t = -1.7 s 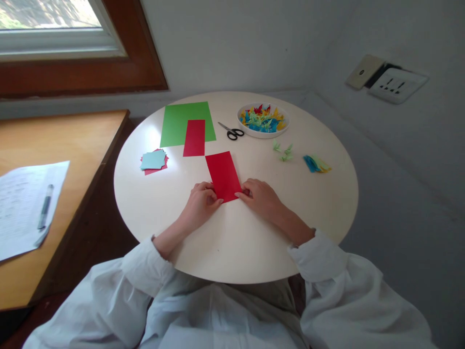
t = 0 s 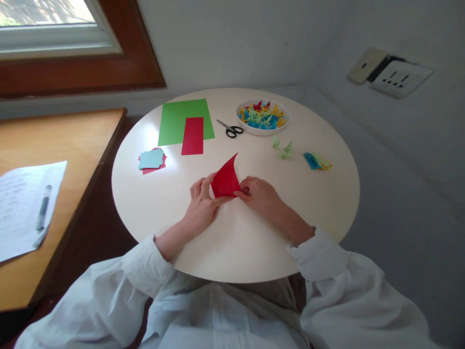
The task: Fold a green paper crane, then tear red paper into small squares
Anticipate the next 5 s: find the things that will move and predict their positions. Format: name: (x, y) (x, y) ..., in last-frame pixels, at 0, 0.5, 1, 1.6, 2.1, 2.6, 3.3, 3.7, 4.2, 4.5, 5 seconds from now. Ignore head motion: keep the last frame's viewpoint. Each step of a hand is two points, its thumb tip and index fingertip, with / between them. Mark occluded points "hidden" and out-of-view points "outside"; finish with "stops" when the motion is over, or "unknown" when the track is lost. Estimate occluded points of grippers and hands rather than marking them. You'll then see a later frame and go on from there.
red paper strip: (225, 180) (226, 179) (224, 176) (222, 180) (221, 178) (222, 180) (221, 179) (221, 178) (219, 177) (219, 176) (217, 185)
left hand: (215, 200)/(234, 197) (215, 201)/(236, 197) (214, 203)/(234, 196) (204, 204)/(220, 200) (211, 209)/(225, 199) (222, 203)/(224, 196) (217, 202)/(221, 202) (218, 201)/(224, 199) (221, 200)/(223, 198) (224, 199)/(227, 193) (219, 224)/(224, 204)
right hand: (237, 191)/(239, 194) (238, 191)/(240, 193) (250, 200)/(236, 195) (249, 202)/(234, 197) (236, 206)/(228, 200) (250, 202)/(242, 196) (239, 197)/(231, 188) (233, 196)/(230, 190) (231, 196)/(226, 191) (233, 193)/(227, 191) (233, 206)/(227, 203)

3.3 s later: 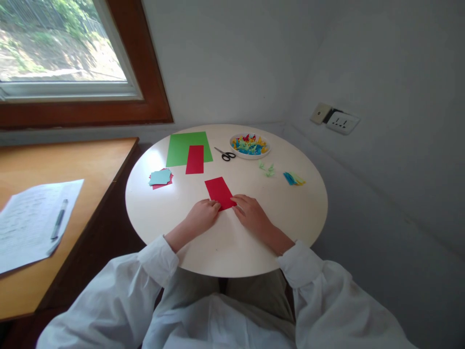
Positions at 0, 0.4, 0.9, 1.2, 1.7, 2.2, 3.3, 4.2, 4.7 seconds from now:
red paper strip: (219, 192) (219, 192) (218, 191) (218, 190) (216, 196) (220, 200) (219, 203) (219, 201) (219, 198)
left hand: (216, 212)/(220, 212) (217, 210)/(222, 209) (220, 209)/(221, 208) (222, 208)/(224, 204) (218, 228)/(222, 212) (216, 232)/(222, 218) (218, 233)/(218, 217) (220, 233)/(218, 211) (218, 234)/(219, 215)
right hand: (234, 207)/(228, 200) (230, 206)/(226, 202) (227, 206)/(223, 202) (229, 204)/(224, 202) (230, 213)/(224, 211) (223, 191)/(221, 185) (213, 192)/(211, 187) (218, 190)/(213, 186) (229, 223)/(221, 218)

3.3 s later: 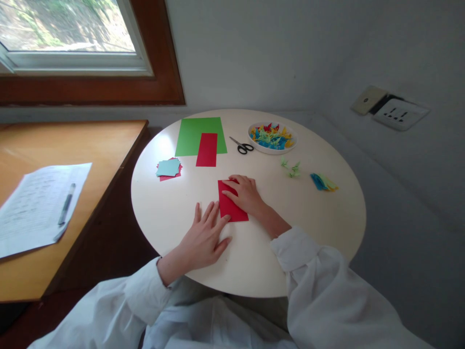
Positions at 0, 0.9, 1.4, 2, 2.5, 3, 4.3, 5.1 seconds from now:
red paper strip: (231, 203) (231, 202) (232, 199) (232, 199) (231, 201) (229, 198) (239, 210) (236, 217)
left hand: (228, 238)/(230, 219) (230, 239)/(229, 212) (229, 241)/(231, 218) (221, 235)/(231, 221) (221, 220)/(227, 217) (221, 217)/(225, 217) (234, 198)/(235, 204) (229, 197)/(231, 204)
right hand: (225, 190)/(223, 183) (231, 188)/(226, 182) (242, 229)/(233, 222) (251, 225)/(243, 220) (250, 225)/(242, 222) (239, 218)/(238, 214) (251, 201)/(249, 201) (269, 201)/(266, 205)

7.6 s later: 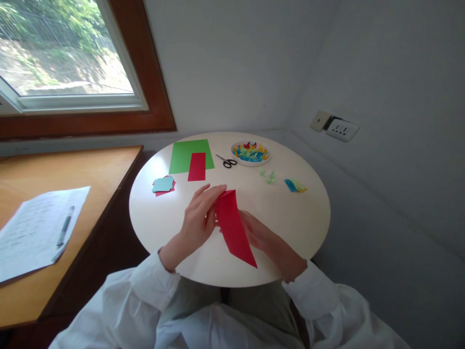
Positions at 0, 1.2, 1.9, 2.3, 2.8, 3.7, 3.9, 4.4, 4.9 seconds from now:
red paper strip: (234, 228) (233, 216) stops
left hand: (211, 203)/(228, 190) (207, 228)/(218, 223) (213, 232)/(222, 216) (213, 233)/(219, 220) (212, 233)/(219, 219) (212, 239)/(219, 223) stops
right hand: (232, 202)/(219, 214) (248, 202)/(242, 193) (251, 204)/(240, 199) (252, 205)/(244, 197) (253, 206)/(242, 202) (254, 209)/(247, 199) (254, 210)/(247, 201) stops

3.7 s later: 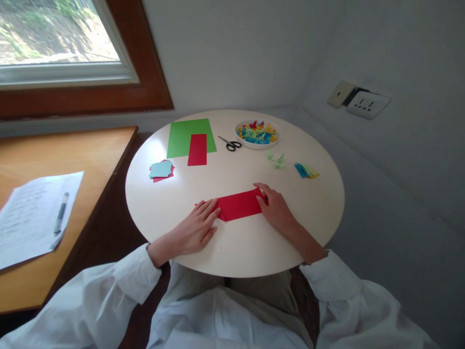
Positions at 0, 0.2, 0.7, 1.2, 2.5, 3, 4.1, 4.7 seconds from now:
red paper strip: (239, 205) (239, 204) (240, 205) (240, 205) (242, 204) (243, 204) (225, 140) (214, 155)
left hand: (215, 228)/(222, 211) (215, 228)/(222, 210) (215, 229)/(224, 211) (215, 229)/(224, 212) (215, 231)/(225, 214) (214, 232)/(224, 215) (208, 214)/(208, 192) (207, 214)/(212, 203)
right hand: (259, 197)/(253, 186) (260, 197)/(252, 188) (259, 197)/(252, 189) (260, 198)/(251, 191) (258, 199)/(255, 188) (261, 201)/(254, 190) (244, 140)/(236, 137) (222, 153)/(219, 152)

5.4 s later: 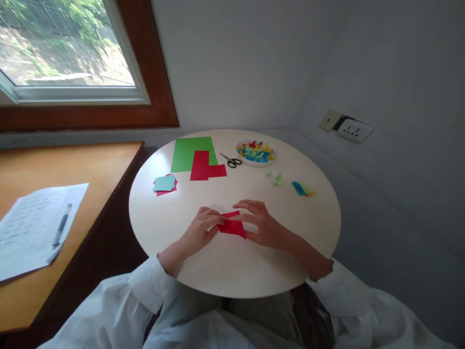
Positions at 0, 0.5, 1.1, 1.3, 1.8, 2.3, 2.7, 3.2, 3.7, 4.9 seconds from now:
small red paper square: (231, 224) (234, 233) (230, 228) stops
left hand: (222, 224)/(230, 225) (224, 237)/(233, 236) (216, 247)/(235, 234) (217, 248)/(231, 239) (219, 243)/(226, 242) (219, 243)/(226, 243) (219, 242)/(225, 244) (218, 241)/(226, 244) (217, 241)/(226, 234) (227, 255)/(237, 231)
right hand: (244, 226)/(231, 221) (246, 236)/(239, 240) (237, 227)/(235, 230) (235, 224)/(234, 227) (236, 225)/(231, 225) (235, 224)/(230, 224) stops

